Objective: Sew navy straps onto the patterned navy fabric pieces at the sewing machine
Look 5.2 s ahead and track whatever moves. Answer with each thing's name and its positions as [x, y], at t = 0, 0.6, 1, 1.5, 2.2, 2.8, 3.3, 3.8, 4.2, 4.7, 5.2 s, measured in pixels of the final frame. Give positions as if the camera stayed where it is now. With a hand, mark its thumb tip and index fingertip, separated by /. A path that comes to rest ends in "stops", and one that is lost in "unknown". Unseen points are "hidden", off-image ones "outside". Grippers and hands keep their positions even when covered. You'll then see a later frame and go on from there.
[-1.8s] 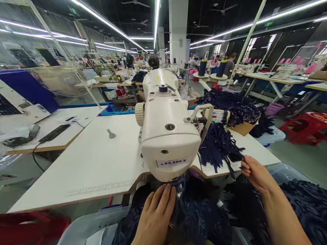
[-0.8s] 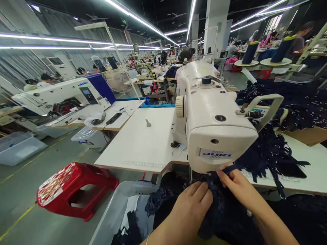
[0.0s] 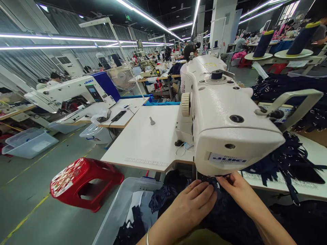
patterned navy fabric piece: [225, 216] [225, 215] [228, 212] [232, 211] [233, 211] [231, 208] [230, 212] [232, 212] [231, 210] [213, 199] [202, 200]
left hand: [207, 203]/[217, 195] [214, 200]/[219, 191] [214, 202]/[219, 189] [219, 200]/[218, 183] [220, 197]/[218, 182] [223, 199]/[214, 182] [222, 201]/[217, 184] [224, 199]/[217, 181] [224, 200]/[217, 182] [193, 188]/[190, 199] [154, 185]/[152, 185]
right hand: [216, 174]/[217, 176] [217, 174]/[218, 177] [217, 171]/[214, 170] [213, 169]/[211, 163] [215, 158]/[213, 153] [211, 165]/[210, 167] [218, 168]/[207, 169] [214, 165]/[208, 164] [211, 166]/[209, 168] [212, 163]/[203, 156] [236, 155]/[229, 159]

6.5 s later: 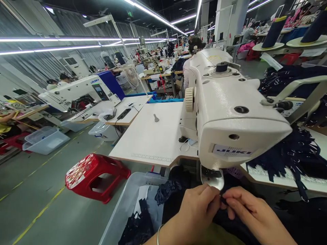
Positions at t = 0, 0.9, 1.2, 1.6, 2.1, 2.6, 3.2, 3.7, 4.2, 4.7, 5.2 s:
patterned navy fabric piece: [225, 221] [231, 223] [231, 215] [228, 221] [227, 220] [223, 214] [226, 207] [230, 208] [231, 207] [232, 207] [233, 204]
navy strap: [224, 199] [226, 194] [229, 195] [243, 195] [251, 209] [228, 179] [223, 174] hidden hidden hidden hidden
left hand: [214, 195]/[219, 200] [226, 214]/[222, 212] [218, 198]/[208, 197] [223, 203]/[220, 207] [224, 204]/[224, 206] [217, 195]/[212, 191] [207, 193]/[220, 188] [212, 191]/[219, 183] [216, 188]/[216, 175] stops
right hand: [224, 198]/[219, 199] [229, 197]/[222, 188] [239, 198]/[233, 196] [230, 200]/[231, 202] [232, 203]/[234, 210] [221, 186]/[219, 186] [217, 172]/[218, 166] [221, 167]/[217, 168] [220, 160]/[219, 166] [223, 158]/[217, 168] [218, 162]/[217, 164]

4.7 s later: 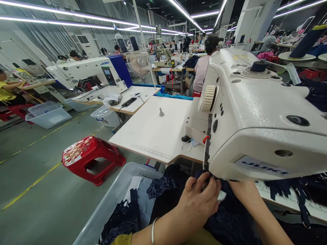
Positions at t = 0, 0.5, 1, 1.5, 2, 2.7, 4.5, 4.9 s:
patterned navy fabric piece: [231, 219] [233, 216] [225, 207] [229, 205] [189, 198] [225, 226] [225, 213] [227, 212]
left hand: [216, 197]/[219, 182] [216, 194]/[218, 181] [221, 196]/[220, 182] [218, 196]/[220, 189] [148, 171]/[151, 172] [214, 216]/[209, 215] [213, 195]/[220, 186] [210, 192]/[217, 180]
right hand: [229, 167]/[220, 175] [222, 169]/[220, 171] [225, 171]/[218, 172] unknown

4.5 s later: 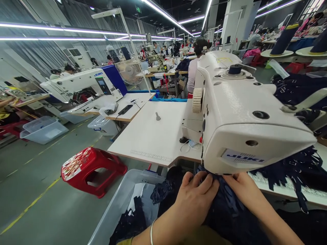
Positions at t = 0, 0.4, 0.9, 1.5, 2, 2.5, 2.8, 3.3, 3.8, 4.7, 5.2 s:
patterned navy fabric piece: [225, 208] [227, 207] [229, 206] [228, 205] [231, 206] [223, 204] [217, 202] [218, 201] [229, 211] [230, 207] [231, 208]
left hand: [212, 192]/[218, 182] [210, 189]/[215, 176] [210, 188]/[215, 175] [210, 188]/[213, 175] [218, 191]/[217, 178] [205, 203]/[212, 192] [218, 215]/[214, 213] [221, 222]/[217, 226] [222, 212]/[226, 191] [218, 196]/[218, 181] [216, 195]/[218, 180]
right hand: [220, 170]/[220, 174] [221, 168]/[215, 162] [219, 168]/[216, 163] [218, 168]/[213, 165] [220, 168]/[214, 164] [223, 184]/[221, 183] [219, 181]/[220, 186] [222, 180]/[222, 177] [228, 177]/[224, 176] [222, 169]/[217, 171] [222, 169]/[216, 170]

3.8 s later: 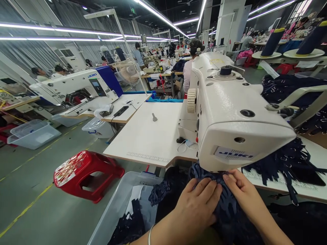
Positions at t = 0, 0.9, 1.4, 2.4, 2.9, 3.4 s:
patterned navy fabric piece: [225, 208] [226, 204] [227, 205] [228, 202] [242, 213] [241, 219]
left hand: [218, 209]/[221, 188] [214, 194]/[214, 179] [213, 193]/[213, 178] [210, 189]/[214, 177] [232, 213]/[225, 184] [227, 208]/[218, 211]
right hand: [223, 175]/[219, 173] [217, 167]/[213, 169] [217, 167]/[211, 168] [231, 174]/[233, 187] [256, 211]/[246, 213] [243, 201]/[235, 202]

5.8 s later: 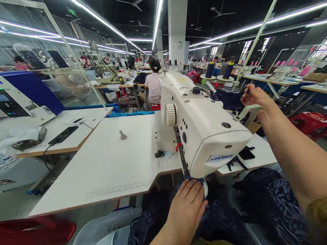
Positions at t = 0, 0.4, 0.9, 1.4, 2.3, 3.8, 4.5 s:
patterned navy fabric piece: [217, 219] [219, 217] [213, 213] [214, 216] [216, 211] stops
navy strap: [246, 94] [279, 88] [210, 174] [208, 177] [209, 175] hidden hidden
left hand: [206, 201]/[208, 189] [207, 201]/[209, 190] [203, 202]/[205, 192] [206, 202]/[208, 192] [208, 200]/[207, 189] [212, 197]/[202, 181] [212, 202]/[205, 184]
right hand: [252, 86]/[243, 88] [275, 76]/[265, 74] [204, 176]/[210, 181] [202, 176]/[200, 172] [202, 172]/[198, 169] [198, 171]/[200, 172] [197, 171]/[196, 171]

